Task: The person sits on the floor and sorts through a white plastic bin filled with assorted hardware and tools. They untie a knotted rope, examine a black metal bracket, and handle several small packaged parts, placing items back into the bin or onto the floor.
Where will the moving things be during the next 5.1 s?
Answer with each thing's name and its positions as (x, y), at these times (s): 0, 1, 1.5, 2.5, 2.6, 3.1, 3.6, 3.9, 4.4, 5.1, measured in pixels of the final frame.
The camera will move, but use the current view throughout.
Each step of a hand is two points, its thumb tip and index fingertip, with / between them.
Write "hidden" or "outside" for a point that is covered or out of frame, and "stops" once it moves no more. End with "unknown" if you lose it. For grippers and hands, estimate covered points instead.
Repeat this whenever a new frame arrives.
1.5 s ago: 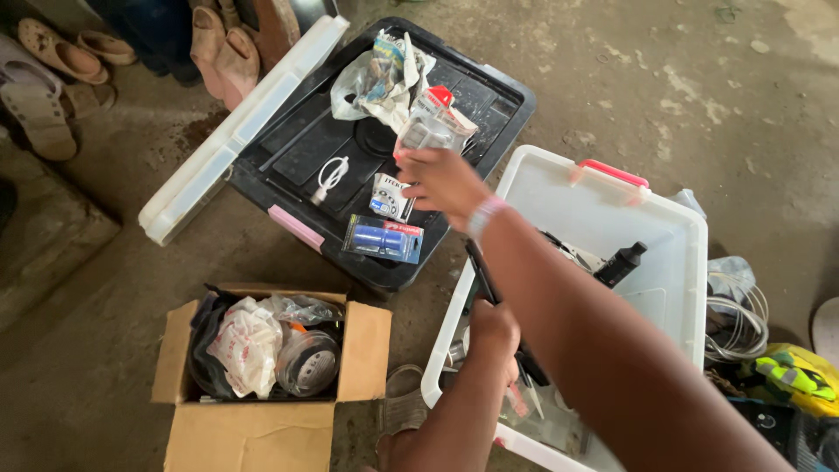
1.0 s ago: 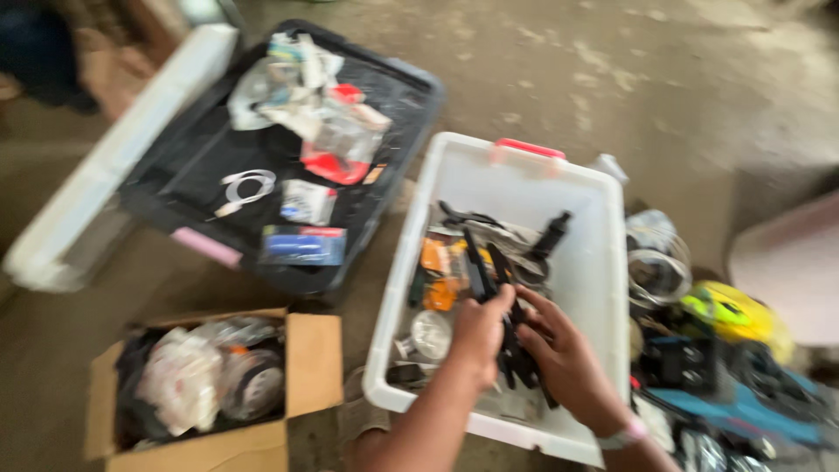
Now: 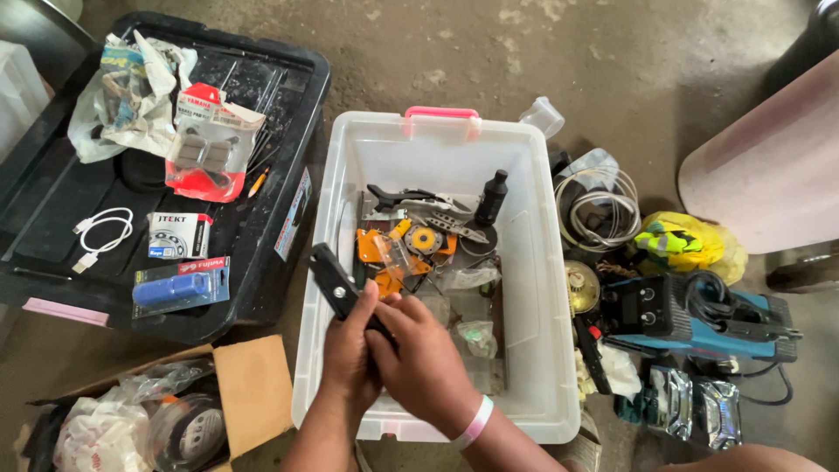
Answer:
bundle of long black metal brackets: (361, 307) (353, 298) (348, 290) (307, 307) (308, 308) (306, 312) (306, 308) (314, 305) (334, 292) (364, 304)
slim black metal bracket: hidden hidden hidden (358, 221) (358, 221) (358, 221) (360, 219) (368, 205) (343, 243) (360, 275)
left hand: (367, 288)/(386, 296) (287, 275)/(356, 263) (322, 267)/(360, 260) (313, 278)/(315, 285) (314, 282)/(317, 289) (311, 286)/(314, 293) (323, 284)/(320, 290) (324, 277)/(319, 285) (357, 261)/(356, 272) (386, 280)/(385, 282)
right hand: (371, 334)/(371, 303) (402, 311)/(390, 291) (379, 328)/(380, 298) (367, 246)/(368, 214) (367, 247)/(368, 213) (382, 235)/(395, 225) (369, 224)/(370, 222) (383, 219)/(388, 213) (382, 304)/(379, 268) (392, 330)/(388, 285)

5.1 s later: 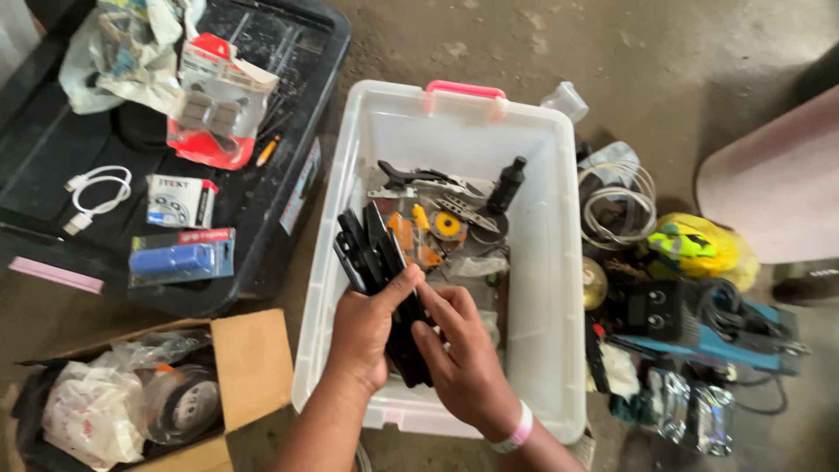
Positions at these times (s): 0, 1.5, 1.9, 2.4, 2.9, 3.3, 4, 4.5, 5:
bundle of long black metal brackets: (387, 296) (357, 287) (430, 276) (626, 344) (636, 318) (600, 293) (612, 367) (608, 389) (609, 387)
black metal bracket with wide end: hidden (407, 172) (467, 249) (650, 342) (675, 326) (649, 293) (639, 387) (695, 470) (682, 435)
glossy black metal bracket: (596, 359) (596, 359) (596, 359) (596, 359) (596, 359) (570, 323) (782, 311) (710, 422) (687, 395)
left hand: (412, 272)/(409, 274) (380, 257)/(371, 267) (447, 247)/(449, 242) (620, 312)/(635, 307) (654, 307)/(656, 308) (640, 307)/(632, 291) (643, 355)/(640, 364) (642, 412)/(641, 386) (624, 373)/(646, 379)
right hand: (416, 327)/(414, 279) (414, 177)/(411, 171) (486, 245)/(465, 244) (595, 379)/(631, 285) (641, 317)/(623, 314) (566, 349)/(581, 335) (789, 345)/(800, 306) (747, 432)/(727, 383) (725, 453)/(714, 377)

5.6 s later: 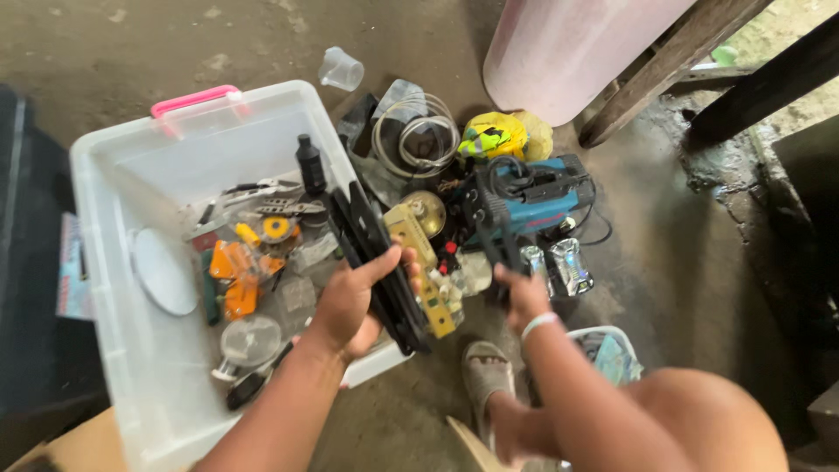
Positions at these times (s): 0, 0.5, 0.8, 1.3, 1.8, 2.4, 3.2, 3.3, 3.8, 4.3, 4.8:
bundle of long black metal brackets: (378, 269) (417, 253) (415, 251) (405, 253) (421, 237) (482, 281) (455, 297) (410, 293) stops
black metal bracket with wide end: (496, 236) (485, 278) (490, 283) (491, 297) hidden hidden hidden hidden hidden hidden hidden
glossy black metal bracket: (498, 229) (485, 273) (490, 279) (493, 292) hidden hidden hidden hidden hidden hidden hidden
small silver metal tool: hidden (295, 371) (295, 371) (295, 371) (295, 371) (295, 371) (288, 372) (287, 372) (283, 372) (262, 327) (472, 250)
left hand: (392, 251)/(399, 247) (429, 263)/(427, 250) (428, 263)/(424, 248) (414, 255)/(415, 245) (422, 236)/(442, 240) (440, 259)/(437, 252) (230, 276)/(249, 272) (187, 287)/(213, 282) (52, 326)/(85, 314) (56, 315)/(83, 307) (218, 273)/(230, 272)
right hand: (497, 267)/(505, 263) (481, 301)/(491, 294) (483, 303)/(505, 289) (510, 273)/(522, 272) (418, 301)/(419, 237) (472, 308)/(495, 294) (485, 267)/(498, 253) (460, 234)/(469, 221) (288, 359)/(285, 358) (277, 327)/(272, 321) (483, 261)/(489, 260)

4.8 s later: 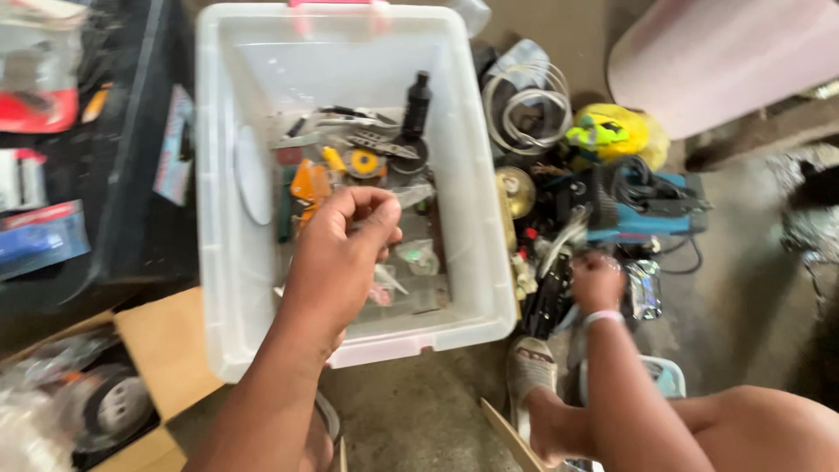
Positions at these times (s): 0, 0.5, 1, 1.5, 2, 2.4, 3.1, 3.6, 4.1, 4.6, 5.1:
small silver metal tool: (565, 241) (549, 259) hidden hidden hidden hidden hidden hidden hidden hidden hidden
clear plastic bag with white paper label: (412, 195) (412, 195) (412, 195) (411, 212) (326, 228) (262, 231) (220, 231) (292, 230) (191, 229) (160, 234) (332, 237)
crumpled clear plastic wrapper: (377, 237) (377, 237) (377, 237) (377, 237) (377, 237) (377, 237) (371, 231) (345, 231) (277, 235) (257, 240) (389, 240)
round clear plastic lid: (351, 263) (351, 263) (351, 263) (351, 263) (351, 263) (351, 263) (351, 263) (351, 263) (351, 263) (361, 246) (448, 189)
left hand: (398, 204)/(398, 205) (349, 200)/(360, 203) (295, 204)/(315, 214) (292, 207)/(310, 216) (340, 239)/(326, 222) (238, 210)/(236, 196) (205, 231)/(142, 176) (325, 220)/(304, 213) (183, 216)/(182, 203) (155, 231)/(95, 185) (336, 225)/(331, 201)
right hand: (575, 256)/(581, 256) (534, 277)/(541, 276) (443, 163)/(442, 153) (408, 205)/(417, 214) (354, 268)/(327, 196) (382, 249)/(384, 242) (391, 235)/(388, 229) (349, 219)/(344, 221) (384, 241)/(399, 219) (391, 236)/(395, 232) (495, 187)/(490, 183)

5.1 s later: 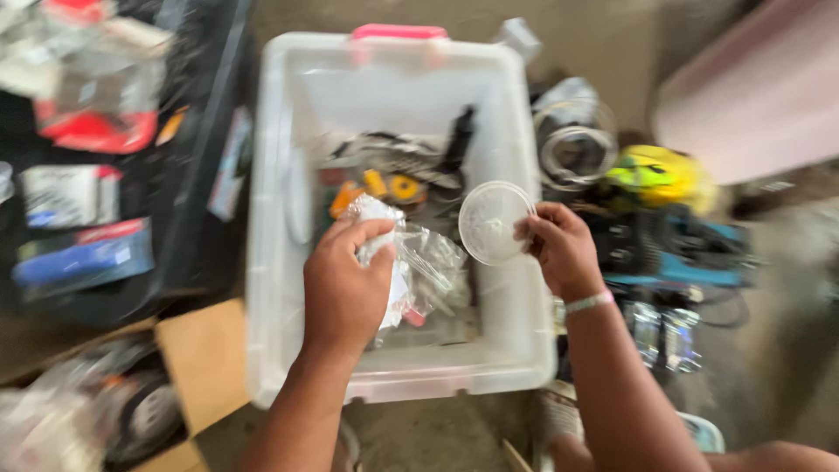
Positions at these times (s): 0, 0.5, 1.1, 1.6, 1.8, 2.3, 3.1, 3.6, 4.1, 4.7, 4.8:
clear plastic bag with white paper label: (391, 262) (493, 296) (535, 252) (521, 267) (539, 246) (599, 65) (560, 72) stops
crumpled clear plastic wrapper: (434, 266) (597, 325) (622, 254) (594, 262) (576, 242) (604, 64) hidden hidden hidden hidden hidden
round clear plastic lid: (497, 223) (564, 286) (573, 238) (537, 241) (555, 223) hidden hidden hidden hidden hidden hidden
clear plastic blister packaging: hidden hidden hidden hidden hidden hidden (400, 186) (575, 74) hidden hidden hidden
left hand: (387, 248)/(385, 225) (503, 284)/(528, 260) (560, 275)/(573, 202) (549, 257)/(499, 181) (549, 269)/(489, 188) (379, 202)/(324, 169) (332, 205)/(299, 191) (314, 192)/(291, 179) (297, 191)/(279, 180) (301, 199)/(285, 189) (312, 202)/(299, 189)
right hand: (536, 221)/(531, 218) (591, 294)/(595, 273) (563, 263)/(583, 217) (573, 265)/(563, 223) (581, 239)/(588, 196) (616, 87)/(626, 99) (397, 204)/(407, 193) (593, 73)/(575, 88) (402, 267)/(399, 263) (446, 269)/(454, 256) (456, 286)/(472, 265)

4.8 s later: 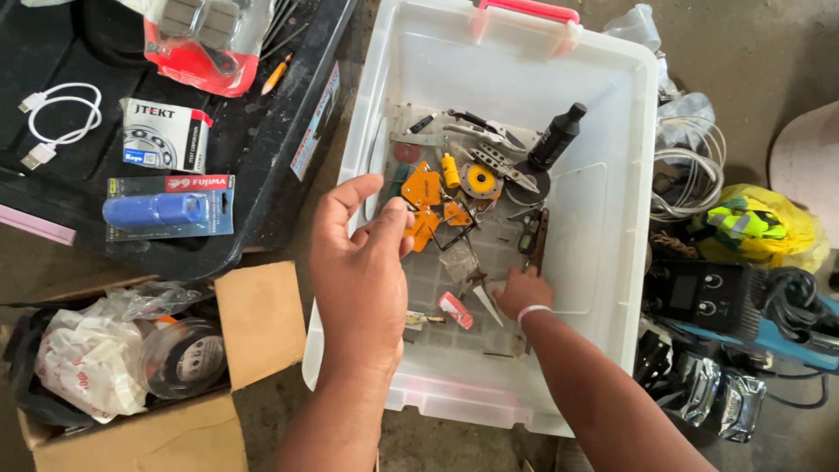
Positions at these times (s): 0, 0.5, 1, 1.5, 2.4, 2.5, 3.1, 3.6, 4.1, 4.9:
small clear bag of green parts: (505, 294) (491, 293) (515, 300) (545, 306) (563, 305) (558, 300) (342, 154) outside (360, 265) (724, 339)
left hand: (398, 207)/(383, 186) (447, 211)/(442, 199) (491, 312)/(481, 287) (502, 290)/(502, 272) (514, 317)/(528, 240) (509, 315)/(526, 247) (394, 247)/(310, 188) (202, 259)/(206, 243) (372, 224)/(376, 215) (622, 319)/(595, 286)
right hand: (495, 293)/(515, 274) (495, 281)/(502, 287) (549, 270)/(528, 269) (590, 288)/(579, 299) (548, 325)/(571, 294) (545, 324)/(567, 293) (363, 149)/(382, 139) (98, 143)/(119, 109) (392, 253)/(398, 216) (735, 364)/(768, 346)

